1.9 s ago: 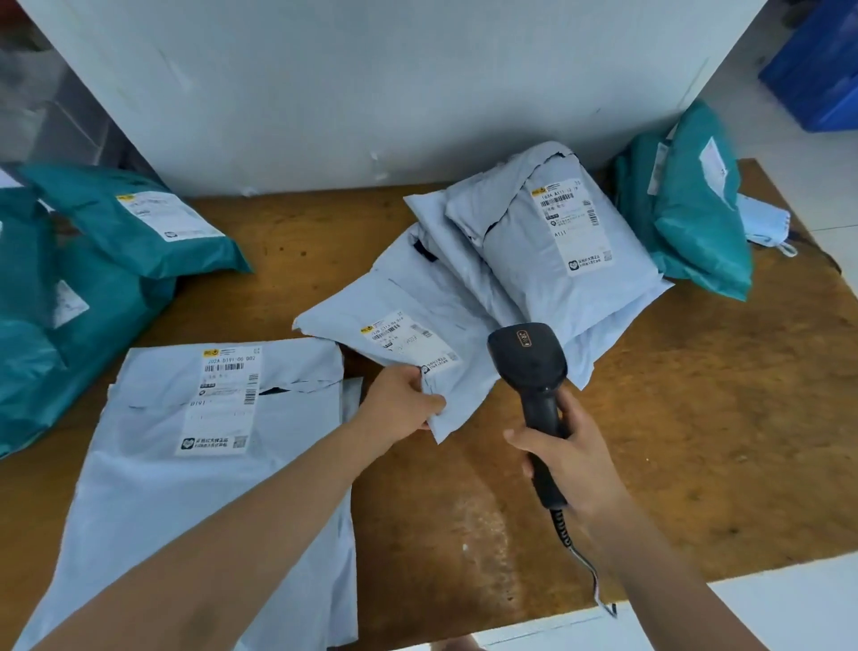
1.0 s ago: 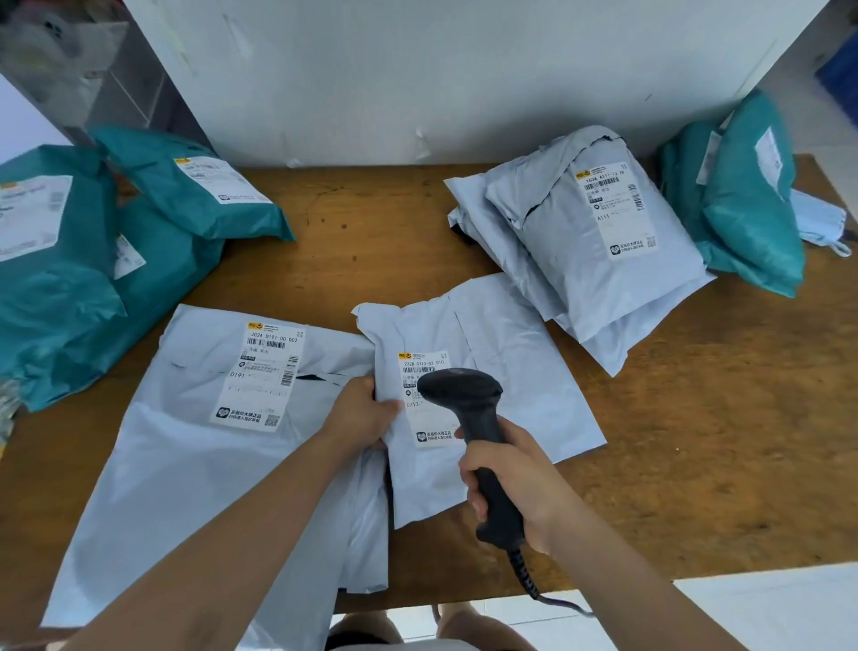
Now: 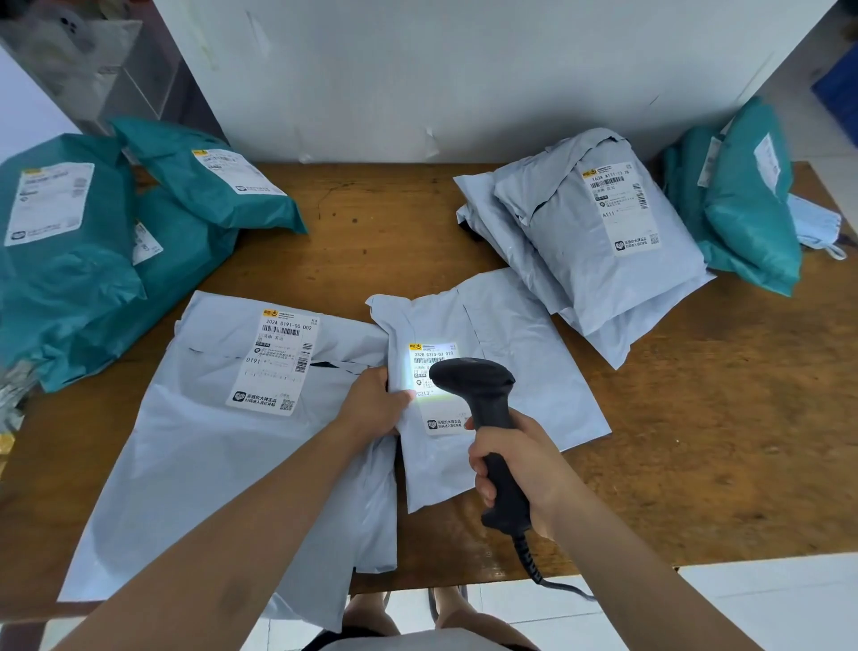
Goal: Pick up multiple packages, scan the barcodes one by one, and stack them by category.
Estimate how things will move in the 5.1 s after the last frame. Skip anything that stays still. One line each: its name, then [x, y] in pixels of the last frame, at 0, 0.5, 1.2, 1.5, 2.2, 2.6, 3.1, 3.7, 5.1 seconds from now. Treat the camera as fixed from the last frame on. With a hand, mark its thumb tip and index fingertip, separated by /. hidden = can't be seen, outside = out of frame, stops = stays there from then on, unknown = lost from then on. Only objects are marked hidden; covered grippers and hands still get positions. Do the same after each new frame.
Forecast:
black barcode scanner: [491, 420] [524, 405] [430, 437] [406, 436] [442, 395] [397, 372] stops
flat grey mailer bag: [485, 376] [427, 389] [324, 425] [281, 439] [265, 457] [277, 449] [248, 462] [231, 449] [231, 449]
large grey mailer bag: [228, 443] [228, 443] [228, 443] [228, 443] [228, 443] [255, 583] [191, 602] hidden hidden
long teal parcel: [67, 235] [67, 235] [67, 235] [67, 235] [67, 235] [67, 235] [67, 235] [86, 246] [247, 199]
small teal parcel: [214, 177] [214, 177] [214, 177] [214, 177] [214, 177] [214, 177] [214, 177] [214, 177] [222, 109]
left hand: [406, 390]/[412, 378] [375, 354]/[382, 359] [208, 433]/[195, 454] [124, 436]/[121, 456] [267, 490]/[253, 432] [170, 430]/[152, 442] [183, 462]/[182, 470] [8, 245]/outside [211, 198]/[210, 196]
right hand: [466, 449]/[461, 432] [503, 426]/[502, 409] [428, 447]/[428, 418] [414, 447]/[410, 410] [449, 427]/[474, 374] [381, 418]/[411, 403] [303, 468]/[317, 448] [288, 319]/[327, 291] [282, 120]/[285, 118]

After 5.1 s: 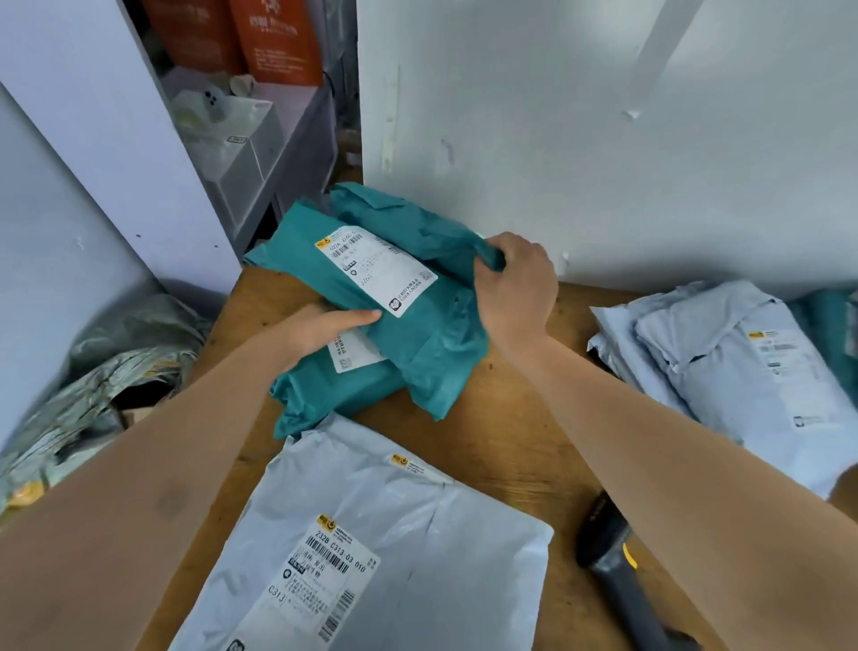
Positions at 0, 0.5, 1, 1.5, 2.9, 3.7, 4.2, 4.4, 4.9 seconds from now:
black barcode scanner: [621, 584] [621, 584] [621, 584] outside outside outside outside outside outside
long teal parcel: [382, 295] [455, 324] [499, 332] [781, 563] outside outside outside outside outside
small teal parcel: [422, 231] [542, 317] [576, 343] [608, 373] stops
left hand: [384, 310]/[369, 299] [470, 289]/[463, 301] [472, 324]/[481, 311] [615, 500]/[583, 430] outside outside outside outside outside/[640, 632]
right hand: [486, 253]/[484, 249] [505, 390]/[501, 371] [573, 418]/[586, 359] outside/[636, 557] outside outside outside outside outside

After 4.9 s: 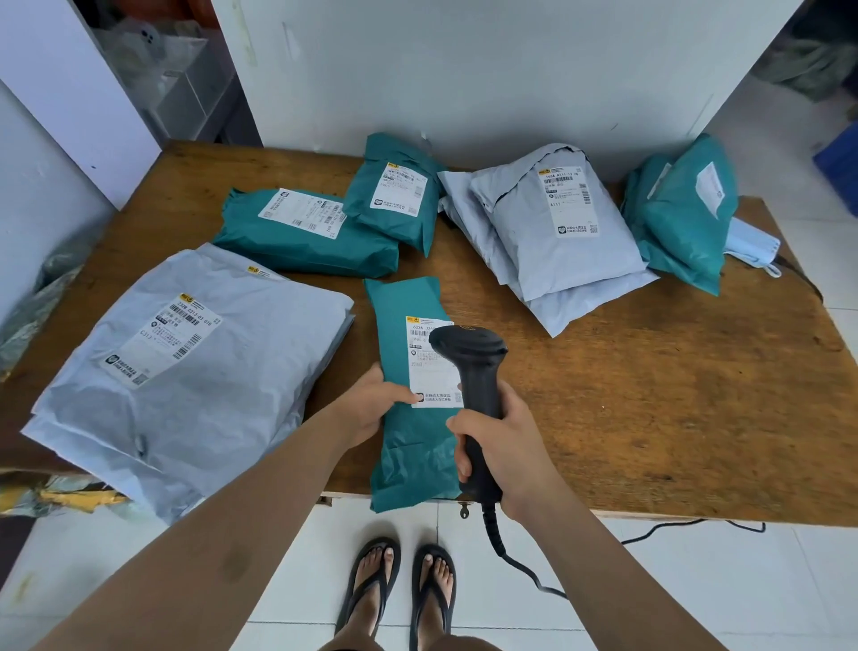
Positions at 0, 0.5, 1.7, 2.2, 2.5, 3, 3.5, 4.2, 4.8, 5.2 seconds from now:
black barcode scanner: [479, 393] [516, 359] [525, 285] [555, 372] [528, 395] [520, 406] [512, 401] [512, 404] [505, 401] [520, 401]
long teal parcel: [417, 392] [425, 453] stops
small teal parcel: [394, 192] [394, 192] [418, 236] [466, 334] [480, 354] [477, 357] stops
left hand: [421, 403]/[415, 370] [443, 329]/[399, 329] [389, 296]/[390, 246] [442, 342]/[421, 358] [464, 389]/[446, 390] [453, 392]/[443, 389] [452, 397]/[445, 392] [452, 404]/[449, 397] [450, 406]/[445, 398] [459, 375]/[447, 369]
right hand: [448, 419]/[452, 392] [480, 386]/[488, 365] [490, 320]/[499, 309] [514, 390]/[524, 379] [491, 421]/[498, 400] [486, 435]/[491, 410] [480, 431]/[484, 404] [479, 430]/[486, 407] [475, 424]/[484, 403] [486, 420]/[497, 407]

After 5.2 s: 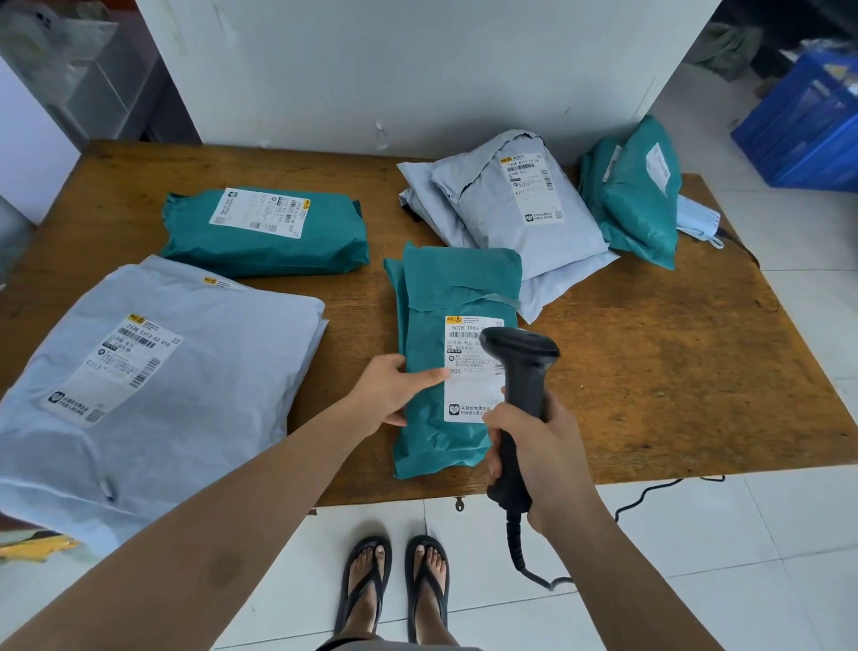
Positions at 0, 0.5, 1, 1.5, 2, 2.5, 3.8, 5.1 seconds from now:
black barcode scanner: [523, 397] [527, 391] [552, 392] [572, 405] [542, 390] [504, 384] [446, 322] [470, 285]
long teal parcel: [418, 466] [418, 466] [418, 466] [490, 376] [385, 388] [383, 394] [378, 381] [378, 381]
small teal parcel: [460, 354] [315, 369] [377, 383] [461, 353] stops
long teal parcel: [264, 230] [264, 230] [264, 230] [264, 230] [264, 230] [264, 230] [264, 230] [309, 144]
left hand: [447, 371]/[432, 367] [290, 385]/[305, 370] [344, 397]/[330, 377] [489, 371]/[453, 380] [359, 368]/[364, 365] [422, 390]/[359, 328] [300, 268]/[268, 240] [355, 173]/[289, 99]
right hand: [485, 417]/[494, 403] [490, 412]/[504, 403] [515, 411]/[527, 404] [532, 424]/[543, 413] [504, 414]/[515, 402] [471, 410]/[480, 395] [411, 344]/[421, 328] [443, 312]/[445, 293]

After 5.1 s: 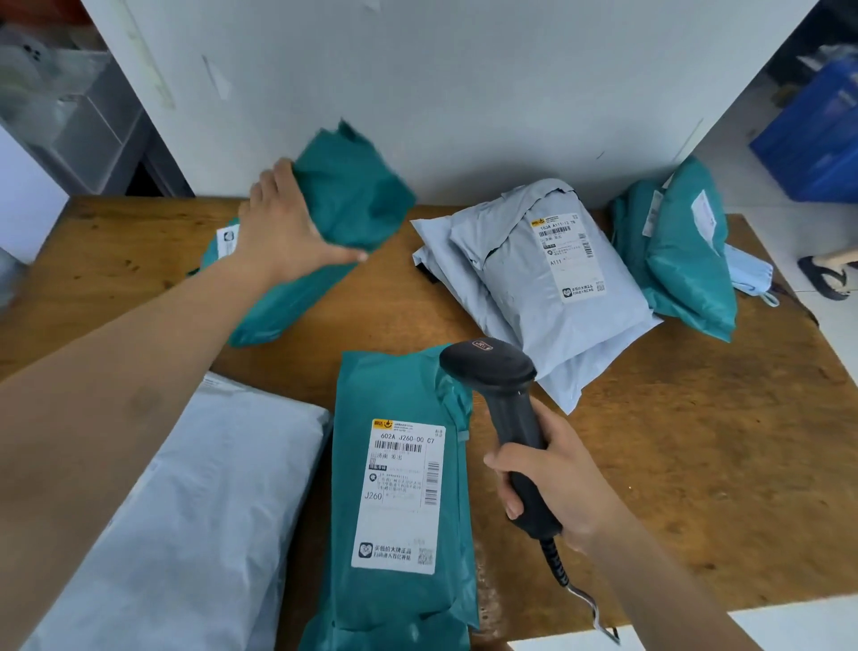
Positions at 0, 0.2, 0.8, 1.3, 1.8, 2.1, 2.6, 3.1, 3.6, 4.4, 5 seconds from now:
black barcode scanner: [512, 419] [533, 430] [806, 579] [815, 608] [746, 606] [734, 611] [774, 608] [701, 592] [580, 509] [522, 487] [532, 495]
flat grey mailer bag: [188, 530] [188, 530] [188, 530] [188, 530] [188, 530] [188, 530] [188, 530] [188, 530] [188, 530] [188, 530] [137, 530]
long teal parcel: [311, 228] [331, 164] [573, 438] [604, 512] [596, 524] [599, 530] [625, 546] [400, 528] [411, 528] [397, 517] [374, 477]
left hand: [365, 256]/[288, 170] [394, 127]/[274, 71] [658, 346]/[548, 313] [591, 431]/[511, 438] [601, 524]/[568, 517] [592, 528]/[571, 525] [584, 508]/[594, 535] [341, 499]/[349, 515] [454, 514]/[384, 483] [382, 509]/[330, 457] [198, 597]/[160, 500]
right hand: [480, 457]/[480, 426] [499, 465]/[504, 442] [739, 588]/[774, 594] [773, 645]/[803, 645] [717, 648]/[723, 627] outside/[710, 635] [729, 642]/[738, 627] [665, 634]/[674, 612] [560, 542]/[564, 481] [524, 528]/[542, 473] [424, 469]/[387, 473]

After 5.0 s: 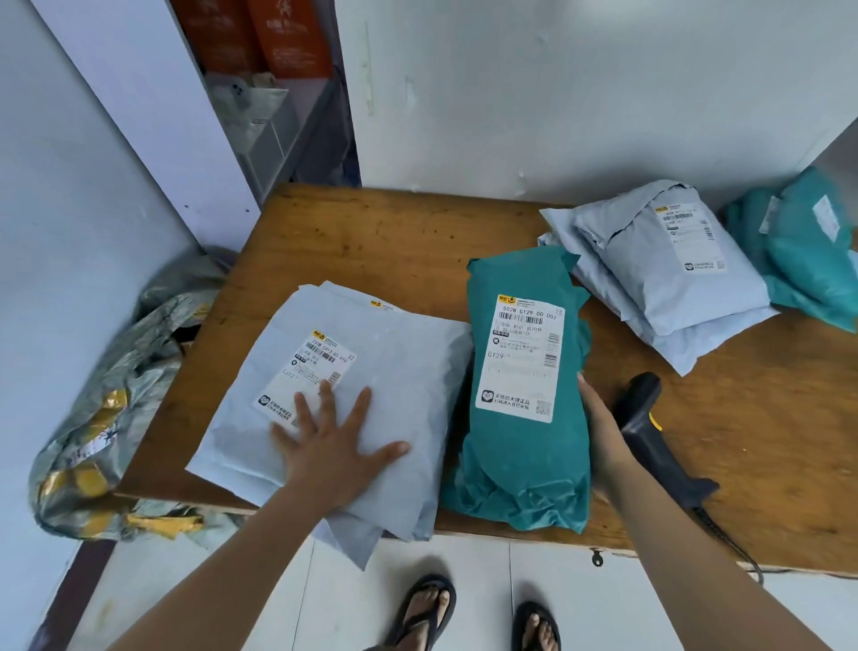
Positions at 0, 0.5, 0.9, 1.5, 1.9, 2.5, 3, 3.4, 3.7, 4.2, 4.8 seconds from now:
flat grey mailer bag: [342, 403] [322, 395] [295, 387] [282, 298] [281, 272] stops
large grey mailer bag: [335, 526] [349, 523] [259, 487] [241, 370] [230, 358] stops
long teal parcel: hidden [523, 326] [504, 322] [466, 253] [479, 254] [468, 291] stops
long teal parcel: [523, 387] [468, 373] [438, 365] [411, 279] [427, 271] [431, 263] stops
puffy grey mailer bag: [673, 255] [673, 255] [673, 255] [673, 255] [673, 255] [673, 255] [672, 260] [643, 244] [643, 244] [659, 267] [571, 371]
flat grey mailer bag: [590, 268] [590, 268] [590, 268] [590, 268] [590, 268] [590, 268] [591, 265] [634, 317] [641, 314] stops
left hand: [403, 437]/[363, 381] [403, 417]/[364, 369] [425, 487]/[403, 393] [359, 343]/[359, 289] [439, 246]/[422, 221] [459, 175]/[437, 137] [667, 271]/[613, 302] [628, 247]/[589, 254] [636, 243]/[606, 255] [606, 267]/[613, 269] [556, 377]/[545, 387]
right hand: [571, 378]/[534, 385] [503, 360]/[495, 362] [477, 355]/[483, 350] [440, 276]/[439, 283] [467, 261]/[449, 276] [616, 279]/[613, 289] [759, 277]/[768, 309] [702, 268]/[684, 289] [697, 272]/[695, 288] [723, 318]/[723, 305] [651, 411]/[642, 408]

